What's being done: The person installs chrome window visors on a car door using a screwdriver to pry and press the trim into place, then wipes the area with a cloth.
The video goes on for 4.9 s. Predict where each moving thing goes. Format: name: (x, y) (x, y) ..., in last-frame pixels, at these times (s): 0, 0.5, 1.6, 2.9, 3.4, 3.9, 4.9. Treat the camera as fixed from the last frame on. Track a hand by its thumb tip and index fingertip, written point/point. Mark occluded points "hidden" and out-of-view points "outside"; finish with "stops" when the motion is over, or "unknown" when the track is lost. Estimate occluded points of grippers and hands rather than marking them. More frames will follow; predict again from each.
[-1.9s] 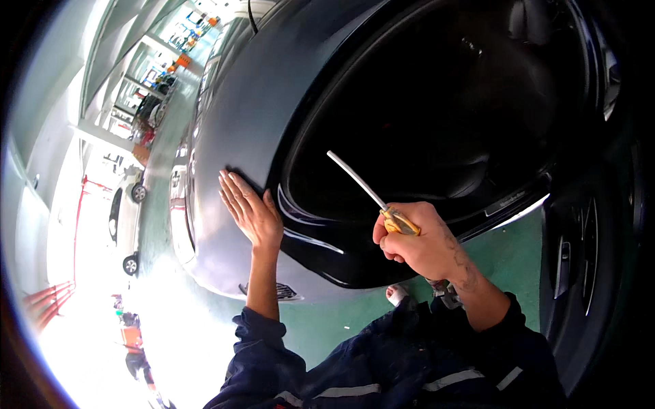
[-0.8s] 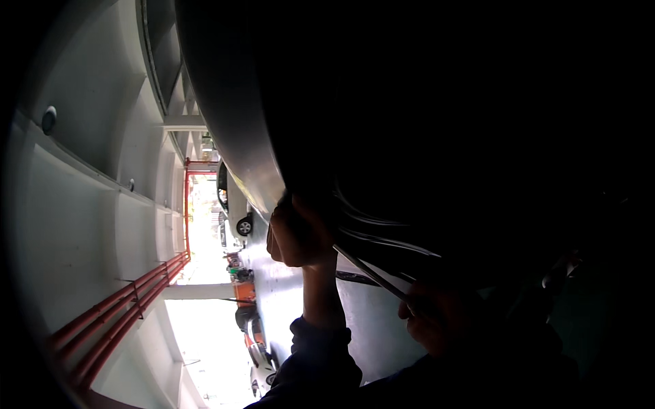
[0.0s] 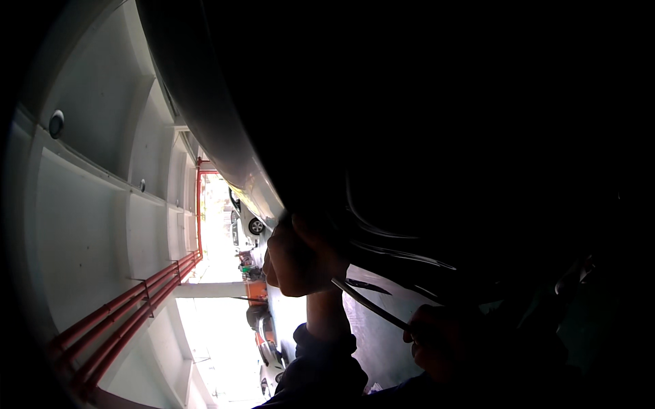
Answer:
yellow air blow gun with metal nozzle: (418, 334) (418, 339) (402, 346) (409, 352) (402, 350) (395, 343) (395, 382)
left hand: (310, 209)/(299, 226) (297, 211)/(293, 208) (283, 199)/(289, 211) (284, 190)/(293, 213) (285, 193)/(292, 204) (275, 187)/(286, 222) (280, 176)/(284, 218)
right hand: (415, 349)/(410, 342) (412, 357)/(409, 347) (392, 361)/(391, 350) (397, 374)/(396, 359) (390, 369)/(388, 353) (379, 366)/(381, 352) (370, 387)/(370, 374)

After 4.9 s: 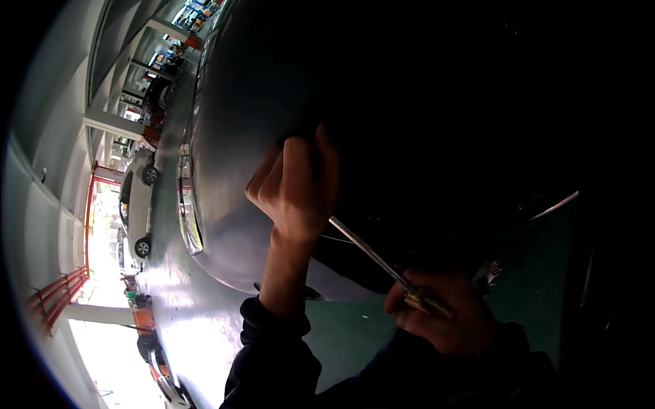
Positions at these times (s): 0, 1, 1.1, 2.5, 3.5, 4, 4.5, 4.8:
yellow air blow gun with metal nozzle: (420, 299) (429, 289) (425, 289) (424, 274) (430, 258) (431, 257) (432, 261) (428, 264)
left hand: (318, 126)/(310, 163) (297, 168)/(294, 201) (297, 168)/(294, 201) (302, 119)/(297, 119) (305, 160)/(303, 197) (309, 157)/(308, 196) (307, 156)/(303, 195) (310, 154)/(303, 197)
right hand: (399, 317)/(392, 307) (408, 309)/(403, 300) (403, 309)/(399, 301) (410, 292)/(402, 284) (408, 276)/(406, 275) (409, 275)/(407, 274) (409, 278)/(406, 276) (404, 282)/(399, 277)

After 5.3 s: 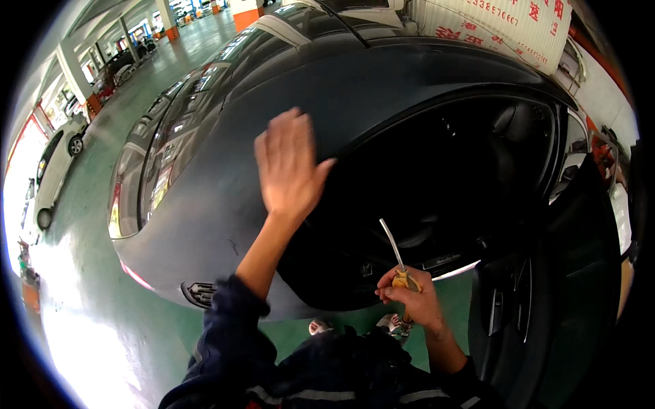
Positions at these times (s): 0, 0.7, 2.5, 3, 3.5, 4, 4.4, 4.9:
yellow air blow gun with metal nozzle: (404, 281) (360, 255) (452, 278) (481, 245) (474, 222) (474, 235) (417, 368) outside
gray air hose: hidden (375, 356) (428, 369) (441, 342) (456, 323) (452, 329) outside outside
left hand: (325, 156)/(298, 118) (206, 268)/(188, 252) (448, 77)/(435, 38) (446, 80)/(434, 41) (454, 79)/(446, 40) (471, 73)/(459, 35) (487, 254)/(484, 243) (371, 389)/(368, 384)
right hand: (385, 288)/(382, 285) (348, 269)/(352, 276) (436, 284)/(432, 286) (463, 253)/(458, 251) (462, 231)/(456, 232) (459, 237)/(456, 234) (410, 365)/(417, 360) outside

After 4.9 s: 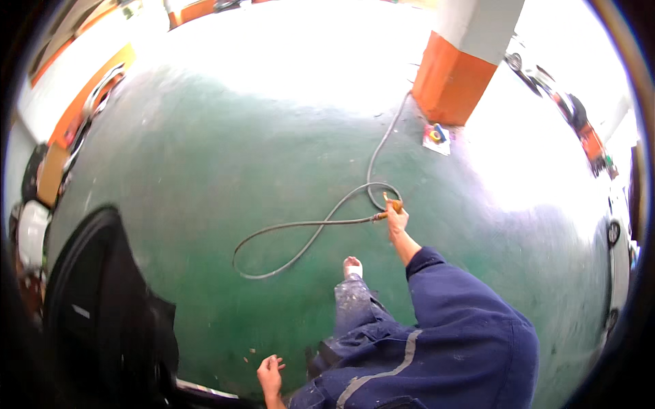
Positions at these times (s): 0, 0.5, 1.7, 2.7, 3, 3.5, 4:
yellow air blow gun with metal nozzle: (394, 206) (363, 162) hidden (443, 170) (421, 220) (328, 346) (293, 390)
gray air hose: (325, 222) (380, 136) (390, 148) (406, 146) (406, 195) (391, 321) (340, 383)
purple sanding pad: hidden (442, 93) (441, 138) (475, 100) (470, 144) outside hidden
left hand: (272, 355)/(276, 354) (347, 194)/(335, 181) (427, 166)/(428, 171) (442, 152)/(438, 162) (415, 206)/(413, 216) (313, 338)/(317, 339) (280, 389)/(288, 382)
right hand: (381, 200)/(382, 202) (360, 164)/(355, 170) (442, 141)/(448, 142) (439, 157)/(424, 157) (413, 203)/(407, 212) (296, 349)/(302, 355) unknown

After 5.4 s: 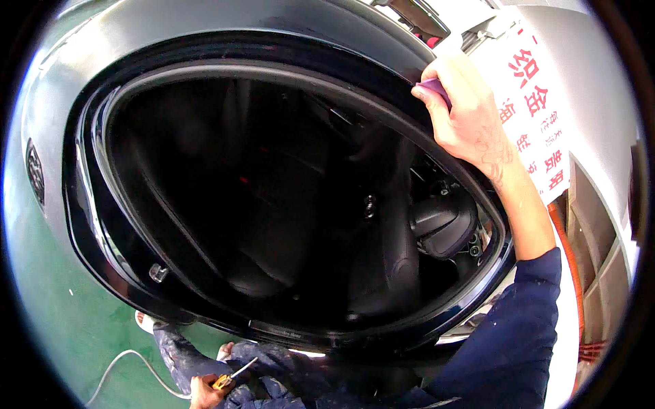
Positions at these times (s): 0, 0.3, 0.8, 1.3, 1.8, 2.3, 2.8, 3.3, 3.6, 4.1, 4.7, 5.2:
yellow air blow gun with metal nozzle: (222, 382) (226, 379) (227, 377) (227, 375) (221, 373) (217, 374) (215, 370) (219, 372) stops
purple sanding pad: (435, 90) (410, 76) (421, 79) (407, 67) (422, 76) (371, 53) (364, 53) (361, 50) (350, 46) (429, 70) (387, 54) (381, 57)
left hand: (226, 391)/(223, 391) (232, 391)/(227, 386) (233, 387)/(228, 384) (231, 389)/(226, 382) (227, 387)/(221, 381) (221, 387)/(215, 382) (223, 374)/(213, 376) (228, 374)/(216, 378) (222, 386)/(214, 385) (228, 377)/(216, 379) (223, 389)/(217, 388) (223, 389)/(216, 388)
right hand: (422, 90)/(435, 83) (400, 82)/(413, 71) (404, 81)/(414, 69) (392, 73)/(402, 64) (403, 78)/(413, 69) (353, 54)/(361, 42) (345, 56)/(356, 41) (352, 58)/(363, 41) (341, 55)/(353, 38) (402, 71)/(410, 56) (359, 56)/(368, 46) (361, 57)/(364, 47)

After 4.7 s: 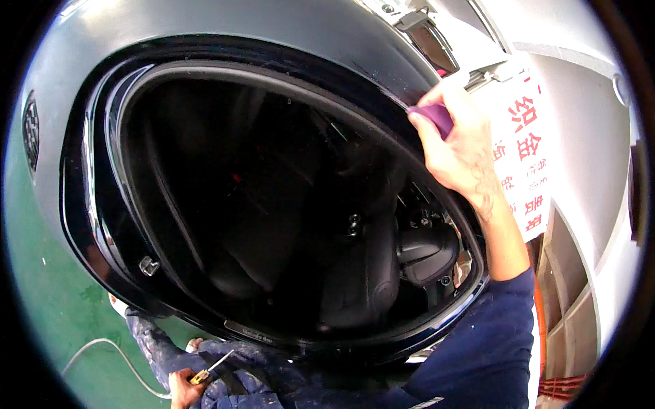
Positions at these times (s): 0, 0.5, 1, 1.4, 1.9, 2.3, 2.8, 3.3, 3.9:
gray air hose: (102, 340) (101, 341) (101, 342) (99, 339) (98, 343) (94, 345) (88, 342) (87, 341) (81, 341)
purple sanding pad: (436, 118) (430, 119) (421, 114) (421, 116) (423, 117) (406, 102) (281, 40) (207, 27) (176, 34)
right hand: (411, 110)/(422, 105) (411, 111)/(420, 105) (408, 106)/(416, 101) (408, 107)/(412, 101) (408, 108)/(413, 100) (396, 96)/(399, 87) (278, 43)/(276, 29) (212, 33)/(212, 20) (180, 38)/(178, 26)

